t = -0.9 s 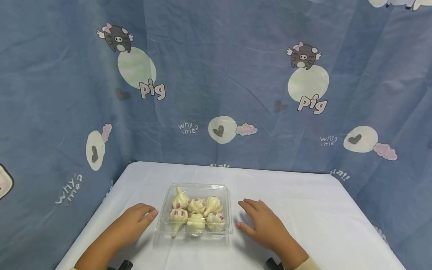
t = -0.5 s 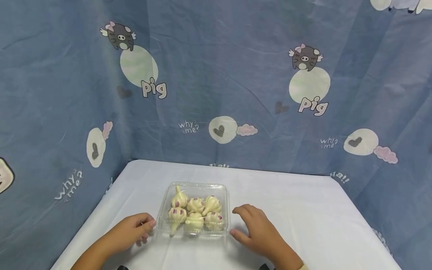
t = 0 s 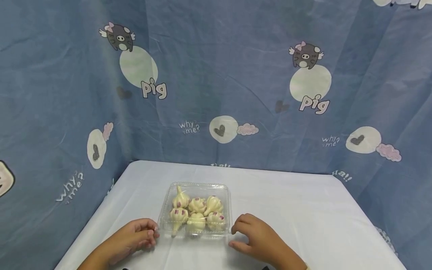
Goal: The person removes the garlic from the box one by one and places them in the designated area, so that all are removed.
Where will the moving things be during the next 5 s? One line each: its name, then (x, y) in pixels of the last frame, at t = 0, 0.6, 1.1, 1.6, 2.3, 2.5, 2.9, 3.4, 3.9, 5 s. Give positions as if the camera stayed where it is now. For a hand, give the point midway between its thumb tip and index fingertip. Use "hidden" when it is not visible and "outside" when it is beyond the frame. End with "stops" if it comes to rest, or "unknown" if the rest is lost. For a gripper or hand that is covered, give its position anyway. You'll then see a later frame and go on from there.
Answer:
clear plastic clamshell box: (196, 211) (196, 211) (196, 210) (196, 210) (196, 209) (195, 209) (196, 209) (196, 206) (198, 200) (200, 199)
left hand: (148, 230) (149, 231) (150, 229) (149, 228) (149, 231) (150, 221) (155, 214) stops
right hand: (222, 238) (221, 235) (219, 232) (218, 230) (221, 226) (221, 223) (222, 213) (224, 191) (227, 179) (226, 180)

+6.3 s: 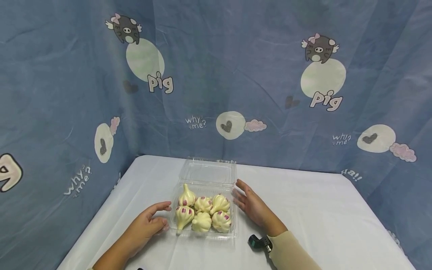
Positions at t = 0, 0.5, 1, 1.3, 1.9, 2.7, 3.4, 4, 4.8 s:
right hand: (231, 182) (231, 184) (227, 187) (222, 195) (216, 205) (208, 220) stops

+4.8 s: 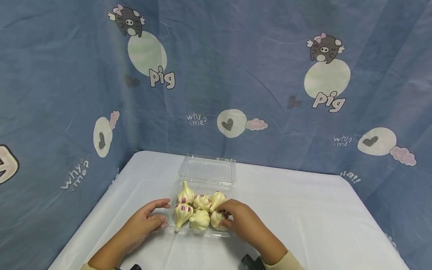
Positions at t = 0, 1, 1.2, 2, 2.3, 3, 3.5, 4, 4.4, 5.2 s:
white garlic bulb with purple marks: (219, 219) (219, 215) (219, 213) (221, 206) (222, 204) (229, 200) (237, 193) (245, 188) (257, 193) (271, 197)
right hand: (209, 218) (211, 209) (211, 207) (214, 201) (216, 199) (223, 194) (231, 188) (240, 184) (251, 188) (266, 192)

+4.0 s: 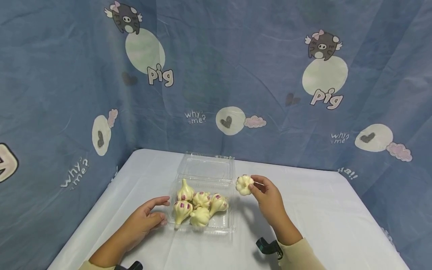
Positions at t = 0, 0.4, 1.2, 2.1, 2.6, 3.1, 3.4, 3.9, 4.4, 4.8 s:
white garlic bulb with purple marks: (244, 184) (256, 189) (270, 193) (278, 195) stops
right hand: (239, 181) (250, 185) (264, 189) (273, 191) (273, 193) (275, 194) (277, 193) (283, 191) (287, 186) (280, 186)

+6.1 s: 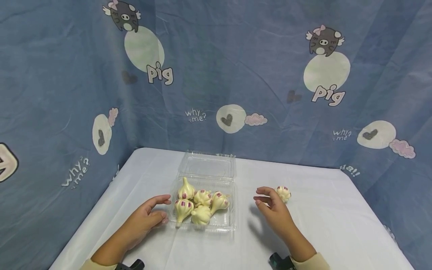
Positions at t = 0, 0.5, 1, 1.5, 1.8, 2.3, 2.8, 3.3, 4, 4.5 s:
right hand: (246, 195) (232, 192) (221, 190) (212, 193) (210, 195) (209, 199) (209, 203) (209, 201) (211, 195) (210, 193)

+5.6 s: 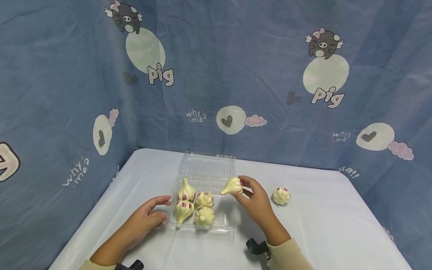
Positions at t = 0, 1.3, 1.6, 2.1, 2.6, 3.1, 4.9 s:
white garlic bulb with purple marks: (233, 186) (254, 189) (258, 189) (267, 188) (275, 186) (286, 186) (306, 197)
right hand: (225, 185) (246, 187) (250, 187) (259, 187) (268, 184) (279, 184) (300, 195)

